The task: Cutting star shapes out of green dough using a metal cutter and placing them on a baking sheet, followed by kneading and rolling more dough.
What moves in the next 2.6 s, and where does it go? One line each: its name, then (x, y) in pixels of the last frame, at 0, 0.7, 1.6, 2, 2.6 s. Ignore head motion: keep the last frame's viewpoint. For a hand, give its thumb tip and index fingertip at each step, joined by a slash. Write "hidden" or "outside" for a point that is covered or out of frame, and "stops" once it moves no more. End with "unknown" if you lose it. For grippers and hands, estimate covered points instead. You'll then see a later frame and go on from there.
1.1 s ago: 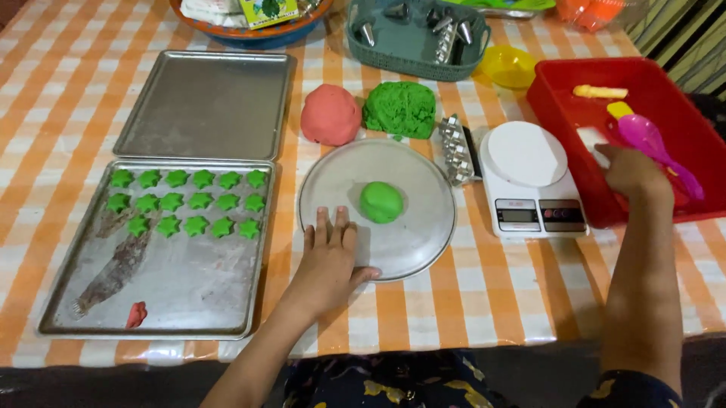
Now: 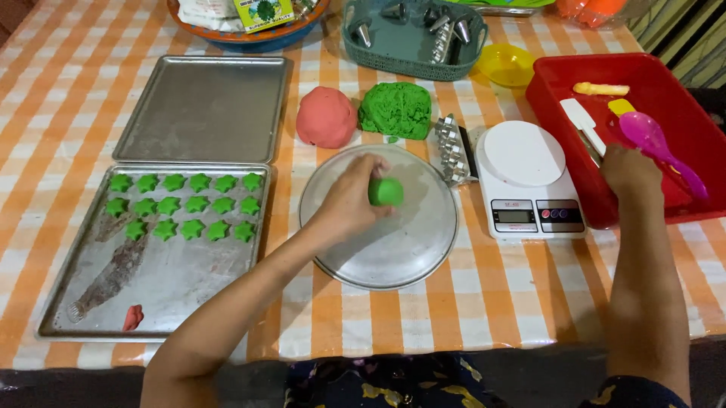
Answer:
steel rolling pin: (594, 155) (624, 78) (385, 189) (380, 199) (380, 218)
small green dough ball: (386, 194) (387, 203) (382, 204) (383, 207) (382, 213)
left hand: (396, 214)/(386, 175) (397, 228)/(396, 178) (343, 205)/(339, 190) (348, 215)/(346, 185) (353, 260)/(348, 210)
right hand: (609, 161)/(610, 165) (624, 132)/(644, 131) (415, 201)/(418, 179) (413, 208)/(417, 182) (429, 253)/(420, 214)

